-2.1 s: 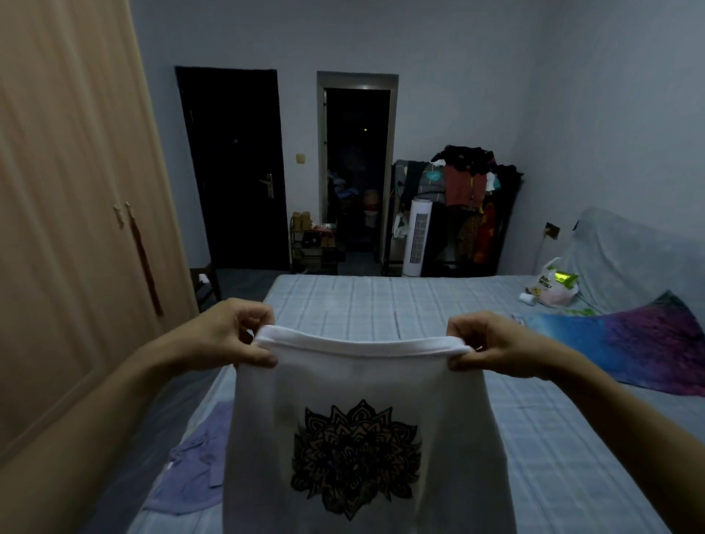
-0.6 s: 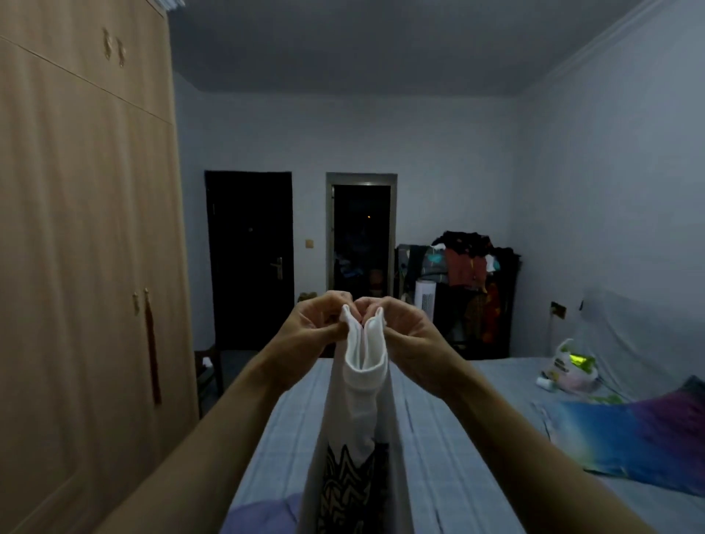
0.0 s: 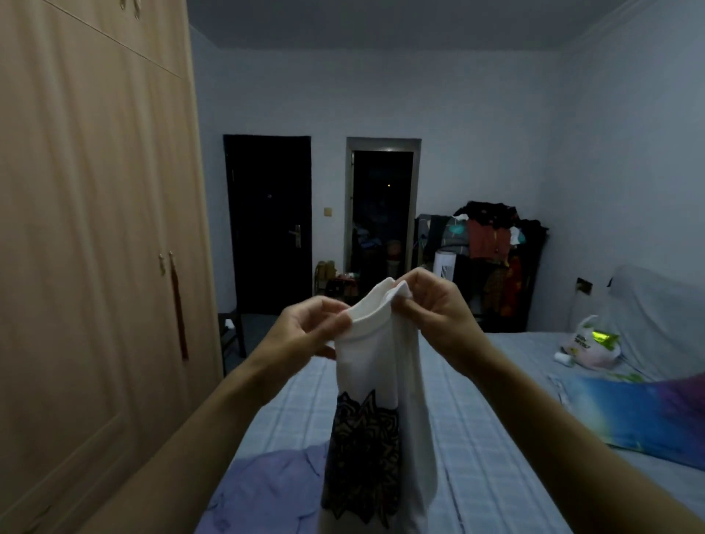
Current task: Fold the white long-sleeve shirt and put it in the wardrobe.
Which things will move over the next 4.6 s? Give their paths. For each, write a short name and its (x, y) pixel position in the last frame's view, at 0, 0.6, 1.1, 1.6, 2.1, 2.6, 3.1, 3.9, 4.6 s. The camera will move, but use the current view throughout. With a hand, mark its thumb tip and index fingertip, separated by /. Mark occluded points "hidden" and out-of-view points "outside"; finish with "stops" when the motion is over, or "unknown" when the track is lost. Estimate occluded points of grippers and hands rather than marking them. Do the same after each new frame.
white long-sleeve shirt with mandala print: (380, 435) (393, 455) (386, 477) (371, 470) (412, 486) outside (429, 476) (414, 453) outside
left hand: (357, 321)/(355, 314) (382, 350)/(383, 330) (419, 339)/(409, 342) (389, 334)/(373, 333) (413, 331)/(418, 322) (429, 422)/(429, 411) (401, 342)/(400, 347) (386, 422)/(387, 423) outside
right hand: (391, 296)/(390, 297) (430, 309)/(426, 305) (442, 381)/(443, 349) (449, 416)/(454, 421) (526, 419)/(517, 413) (551, 478)/(554, 495) (484, 378)/(485, 387) (473, 428)/(473, 430) outside

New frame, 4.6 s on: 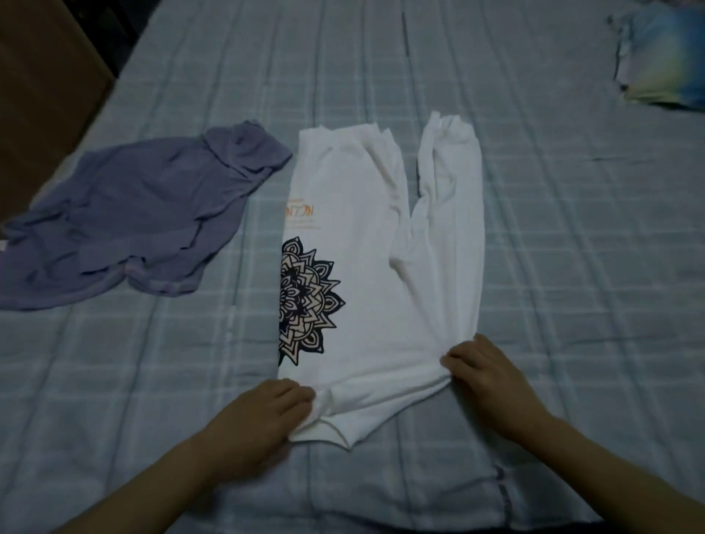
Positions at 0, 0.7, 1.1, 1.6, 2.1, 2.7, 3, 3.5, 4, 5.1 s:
white long-sleeve shirt with mandala print: (369, 286) (369, 293) (369, 293) (369, 293) (390, 280) (445, 294) (443, 311) (443, 287) (380, 223) (360, 287)
left hand: (298, 436)/(313, 411) (340, 252)/(349, 255) (369, 197)/(373, 208) (430, 150)/(426, 146) (448, 132)/(440, 128) (561, 142)/(553, 132) (547, 195)/(541, 188) (596, 104)/(596, 119) outside/(439, 0) (348, 248)/(351, 221)
right hand: (457, 367)/(446, 361) (438, 260)/(434, 257) (452, 214)/(452, 211) (467, 177)/(480, 162) (458, 138)/(463, 141) (589, 159)/(594, 168) (573, 185)/(572, 193) (596, 113)/(584, 114) outside/(426, 1) (361, 255)/(366, 229)

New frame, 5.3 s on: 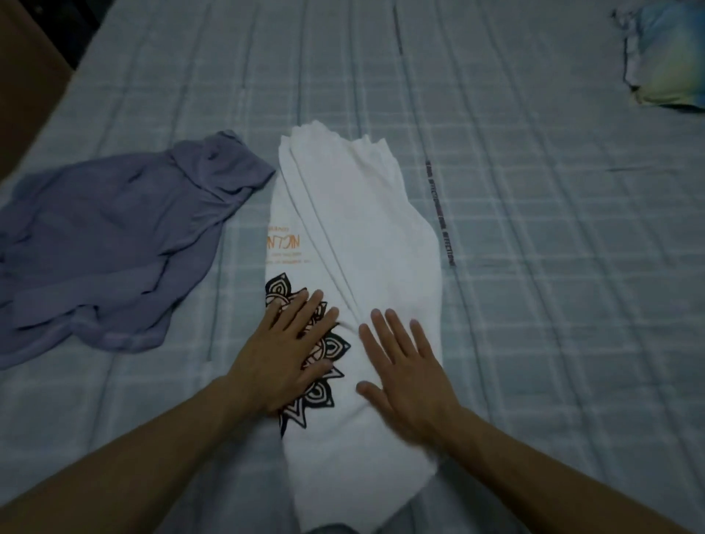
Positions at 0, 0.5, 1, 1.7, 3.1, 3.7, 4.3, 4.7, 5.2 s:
white long-sleeve shirt with mandala print: (352, 319) (346, 324) (346, 329) (363, 272) (340, 193) (342, 192) (351, 282) (341, 232) (341, 232)
left hand: (329, 357)/(331, 309) (305, 402)/(320, 358) (311, 494)/(328, 463) (323, 302)/(317, 312) (318, 233)/(319, 210) (287, 247)/(302, 244) (286, 348)/(307, 329) (281, 206)/(285, 197) (330, 243)/(328, 212)
right hand: (358, 376)/(367, 323) (375, 417)/(381, 357) (403, 473)/(406, 405) (440, 359)/(429, 343) (348, 232)/(347, 192) (419, 262)/(397, 233) (430, 352)/(400, 326) (411, 215)/(404, 185) (352, 235)/(357, 201)

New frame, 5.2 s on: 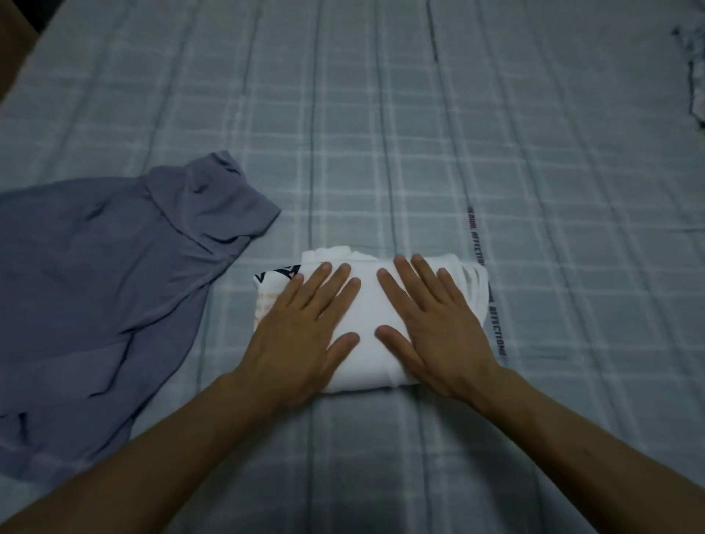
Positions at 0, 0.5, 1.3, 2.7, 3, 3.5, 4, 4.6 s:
white long-sleeve shirt with mandala print: (369, 319) (372, 317) (389, 365) hidden hidden hidden hidden hidden
left hand: (352, 332)/(349, 282) (350, 360)/(344, 316) (292, 412)/(321, 354) unknown
right hand: (382, 324)/(388, 270) (394, 384)/(402, 306) (451, 398)/(436, 328) unknown

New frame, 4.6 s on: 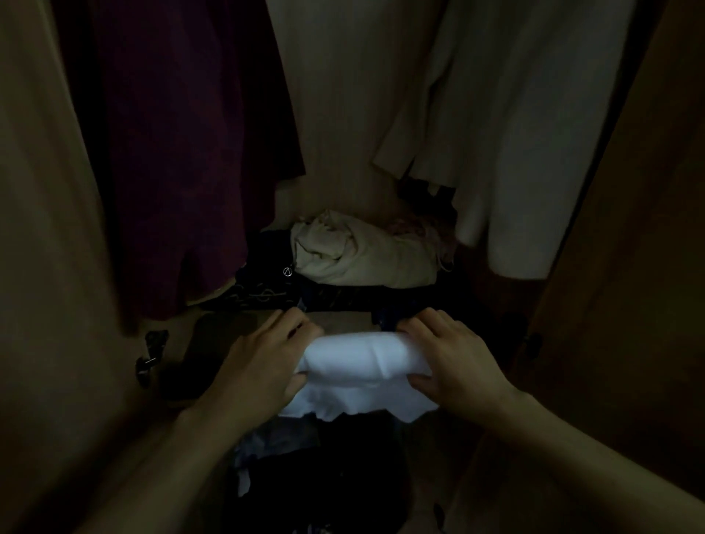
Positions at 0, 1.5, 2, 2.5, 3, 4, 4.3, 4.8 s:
white long-sleeve shirt with mandala print: (358, 374) (338, 330) (337, 328) (337, 331) (341, 326) (336, 330) stops
left hand: (300, 381)/(318, 346) (306, 347)/(316, 338) (337, 309)/(330, 297) (331, 316)/(328, 301) (345, 318)/(342, 314) (376, 390)/(363, 382) (414, 419)/(395, 396) outside
right hand: (408, 380)/(399, 331) (361, 350)/(358, 330) (340, 314)/(344, 299) (342, 315)/(347, 302) (359, 315)/(371, 311) (439, 394)/(437, 362) (493, 435)/(490, 386) outside

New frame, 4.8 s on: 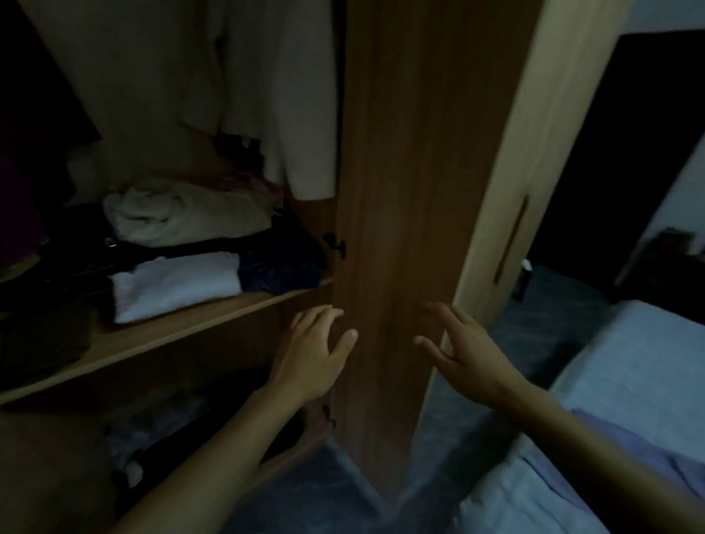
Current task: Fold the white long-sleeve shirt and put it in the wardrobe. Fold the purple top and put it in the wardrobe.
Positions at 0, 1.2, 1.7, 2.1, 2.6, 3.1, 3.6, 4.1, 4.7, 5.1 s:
purple top: (628, 462) (628, 462) (628, 462) (628, 462) (617, 480) (643, 465) outside outside outside outside
left hand: (354, 325)/(345, 306) outside (667, 446)/(647, 442) (602, 492)/(589, 487) (556, 500)/(568, 493) (587, 433)/(586, 438) (654, 395)/(670, 389) outside outside outside
right hand: (414, 337)/(420, 302) outside outside outside outside outside outside outside unknown

